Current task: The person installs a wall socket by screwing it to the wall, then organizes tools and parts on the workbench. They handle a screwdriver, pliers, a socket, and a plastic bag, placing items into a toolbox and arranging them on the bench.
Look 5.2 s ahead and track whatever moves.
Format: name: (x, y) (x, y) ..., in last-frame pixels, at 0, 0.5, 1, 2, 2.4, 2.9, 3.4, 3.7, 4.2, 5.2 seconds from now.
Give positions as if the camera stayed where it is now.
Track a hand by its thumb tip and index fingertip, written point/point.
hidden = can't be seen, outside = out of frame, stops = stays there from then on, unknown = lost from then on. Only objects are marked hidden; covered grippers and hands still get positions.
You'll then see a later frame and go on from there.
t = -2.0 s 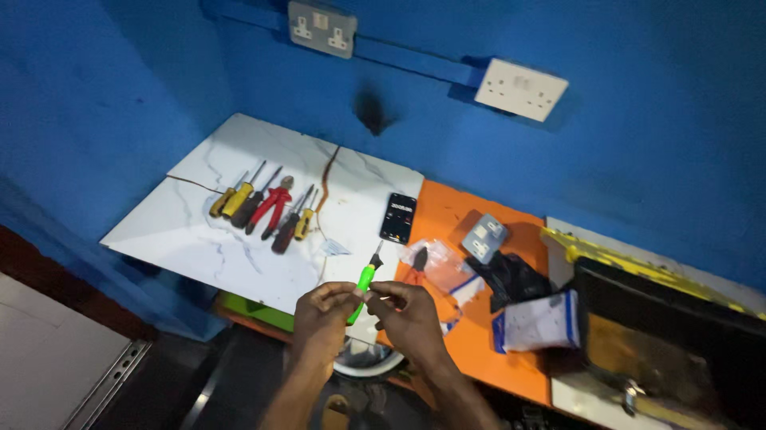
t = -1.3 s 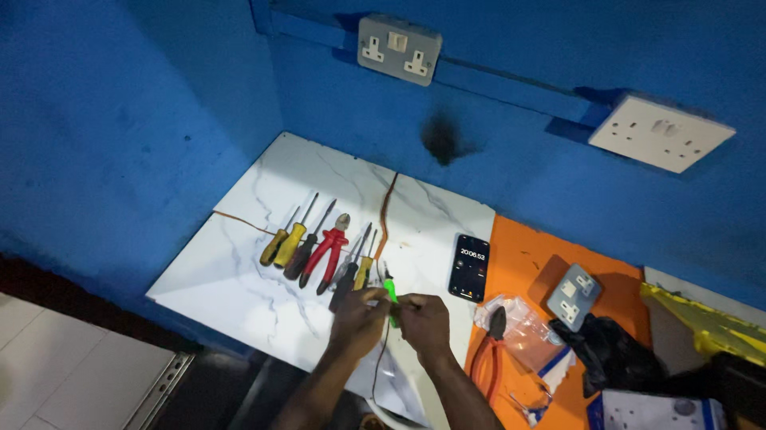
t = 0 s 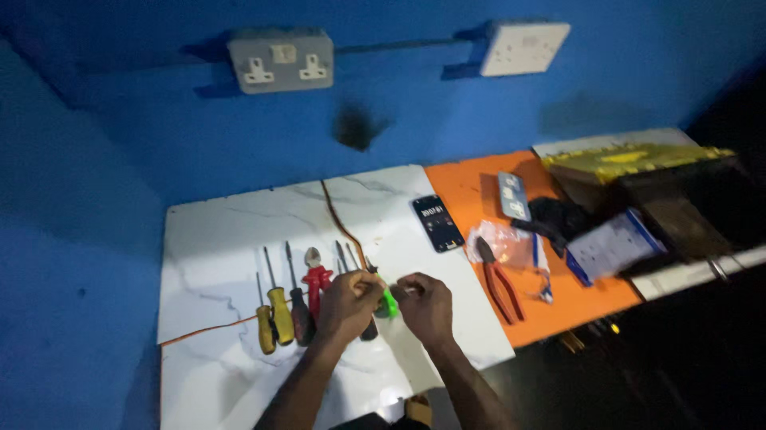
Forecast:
clear plastic bag with blue stripe: (509, 245) (509, 245) (509, 245) (509, 245) (517, 243) (551, 220) (577, 225) (591, 243) (604, 245) (610, 288)
blue and white plastic scrap: (546, 290) (546, 290) (546, 290) (554, 287) (547, 294) (540, 282) (544, 263) (546, 247) (600, 248) hidden
left hand: (383, 284)/(383, 283) (440, 310)/(448, 278) (552, 333)/(523, 292) (555, 294)/(550, 290) (540, 287)/(535, 279) (543, 283)/(531, 277) (551, 274)/(543, 272) (563, 246)/(551, 241) (616, 252)/(607, 249) (629, 296)/(624, 278)
right hand: (394, 287)/(397, 285) (436, 302)/(422, 304) (504, 315)/(491, 324) (557, 277)/(559, 281) (538, 252)/(545, 260) (557, 232)/(563, 231) (651, 222)/(656, 220) (640, 244)/(630, 238) (635, 250)/(630, 243) (626, 294)/(609, 268)

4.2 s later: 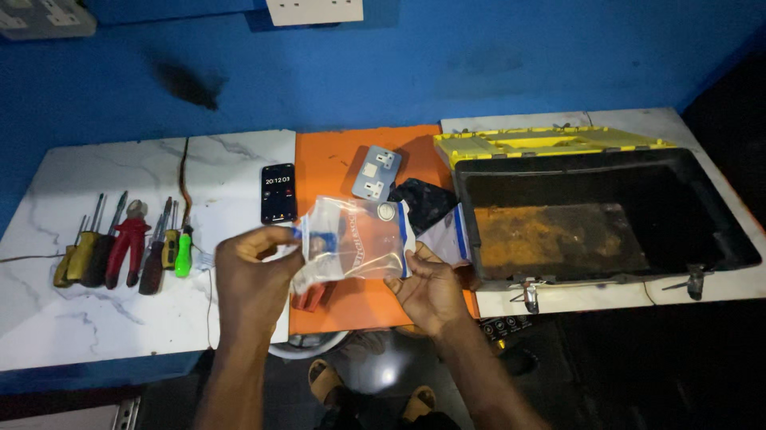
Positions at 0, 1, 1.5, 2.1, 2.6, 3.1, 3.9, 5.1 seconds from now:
clear plastic bag with blue stripe: (354, 240) (355, 291) (357, 333) (337, 330) (365, 292) (359, 279) (371, 281) (311, 278)
triangular blue and white plastic scrap: (205, 258) (205, 258) (205, 258) (205, 258) (205, 258) (205, 258) (205, 258) (221, 257)
small clear plastic scrap: (297, 235) (297, 235) (297, 235) (297, 235) (289, 230) (281, 226) hidden hidden
left hand: (309, 248)/(306, 243) (330, 303)/(349, 282) (330, 299)/(344, 274) (322, 293)/(323, 268) (303, 247)/(298, 231) (296, 232)/(298, 228) (338, 262)/(359, 241) (194, 265)/(193, 248)
right hand: (409, 252)/(406, 243) (370, 302)/(371, 269) (374, 291)/(372, 278) (355, 289)/(349, 277) (374, 269)/(371, 259) (366, 261)/(368, 246) (379, 265)/(375, 263) (325, 307)/(323, 296)

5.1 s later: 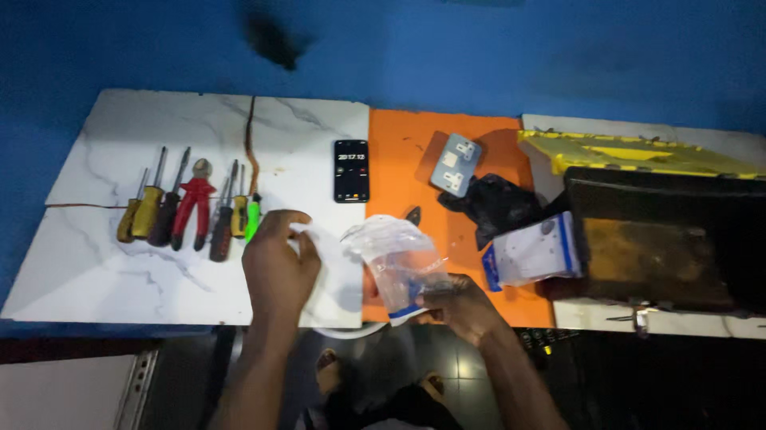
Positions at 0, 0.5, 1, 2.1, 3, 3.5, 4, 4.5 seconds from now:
clear plastic bag with blue stripe: (397, 263) (350, 260) (326, 263) (440, 285) (508, 310) (535, 311) (526, 304) (511, 275)
triangular blue and white plastic scrap: (300, 228) (287, 210) hidden hidden hidden hidden hidden hidden
left hand: (305, 240)/(305, 222) (261, 214)/(260, 206) (277, 235)/(287, 230) (395, 260)/(401, 247) (452, 258)/(461, 253) (540, 276)/(549, 272) (549, 301)/(549, 286) (529, 255)/(540, 235)
right hand: (421, 297)/(413, 284) (366, 293)/(365, 274) (349, 300)/(350, 286) (439, 330)/(442, 316) (528, 352)/(524, 333) (527, 346)/(521, 328) (522, 342)/(517, 324) (497, 308)/(494, 300)

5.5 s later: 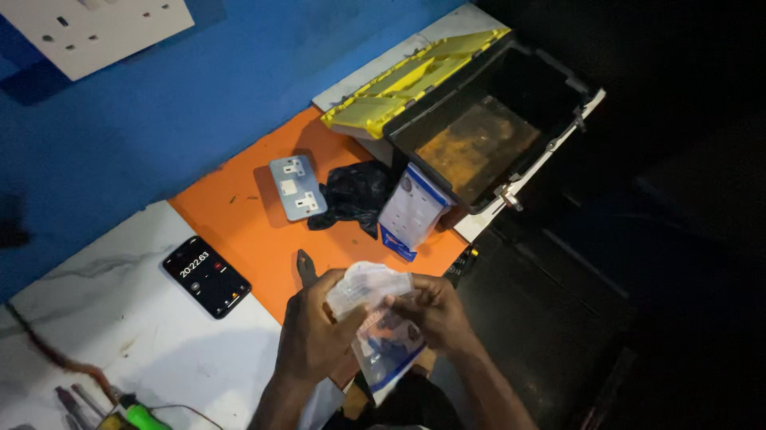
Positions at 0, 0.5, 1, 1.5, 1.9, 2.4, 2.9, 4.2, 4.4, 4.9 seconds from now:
clear plastic bag with blue stripe: (379, 328) (412, 324) (541, 265) (669, 255) (663, 190) (661, 112) (632, 101) (580, 79) stops
left hand: (366, 307)/(354, 273) (383, 294)/(392, 277) (511, 249)/(511, 237) (657, 246)/(652, 241) (645, 182)/(636, 174) (668, 114)/(652, 110) (673, 101)/(628, 73) (579, 284)/(575, 253) (562, 336)/(548, 306) (482, 385)/(509, 387)
right hand: (389, 301)/(382, 295) (426, 296)/(421, 296) (563, 240)/(530, 264) (656, 242)/(642, 242) (668, 196)/(652, 190) (646, 123)/(639, 111) (633, 94)/(620, 89) (644, 297)/(595, 287) (544, 328)/(533, 324) (468, 376)/(454, 387)

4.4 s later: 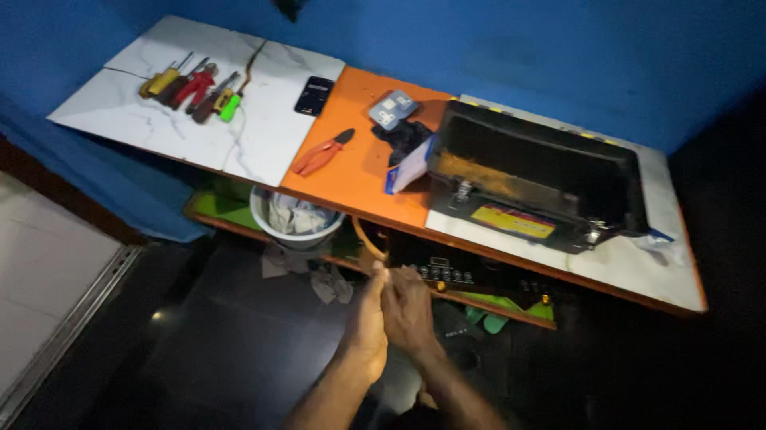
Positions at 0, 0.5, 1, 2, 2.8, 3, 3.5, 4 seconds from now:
orange-handled pliers: (324, 152) (324, 152) (324, 152) (319, 156) (240, 109) (242, 111) stops
left hand: (375, 269)/(401, 275) (308, 216)/(317, 245) (302, 166)/(310, 174) (212, 89)/(222, 107) (221, 132)/(220, 120) (217, 129)/(216, 119) (224, 99)/(232, 109) (272, 114)/(280, 118)
right hand: (379, 273)/(382, 280) (321, 272)/(309, 270) (323, 212)/(318, 207) (316, 139)/(327, 157) (230, 105)/(247, 107) (233, 106)/(248, 107) (236, 95)/(233, 115) (289, 113)/(276, 126)

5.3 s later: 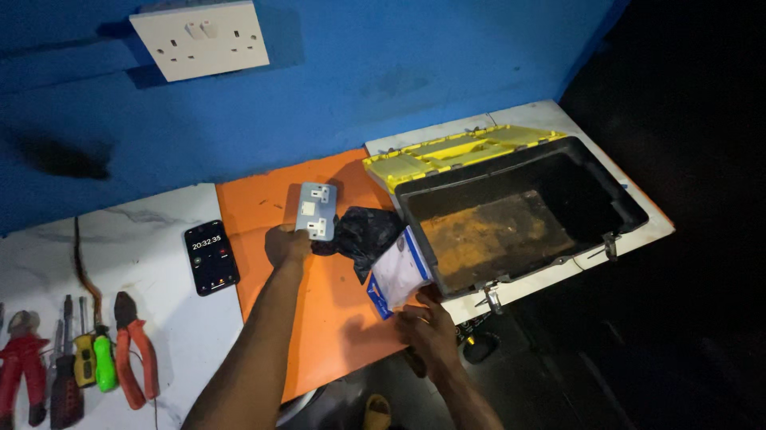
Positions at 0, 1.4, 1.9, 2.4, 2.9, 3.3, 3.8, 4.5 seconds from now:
grey double socket plate: (316, 210) (300, 287) (298, 287) (287, 289) (280, 290) (280, 280) (279, 280) (294, 287)
left hand: (304, 233)/(303, 231) (258, 291)/(264, 283) (261, 269)/(265, 278) (264, 262)/(268, 257) (254, 215)/(252, 206) (259, 258)/(266, 256) (260, 258)/(261, 256) (275, 268)/(276, 270)
right hand: (409, 318)/(414, 299) (335, 274)/(324, 275) (321, 296)/(324, 302) (306, 302)/(316, 317) (301, 325)/(323, 308) (269, 310)/(290, 280) (275, 309)/(294, 298) (301, 296)/(304, 298)

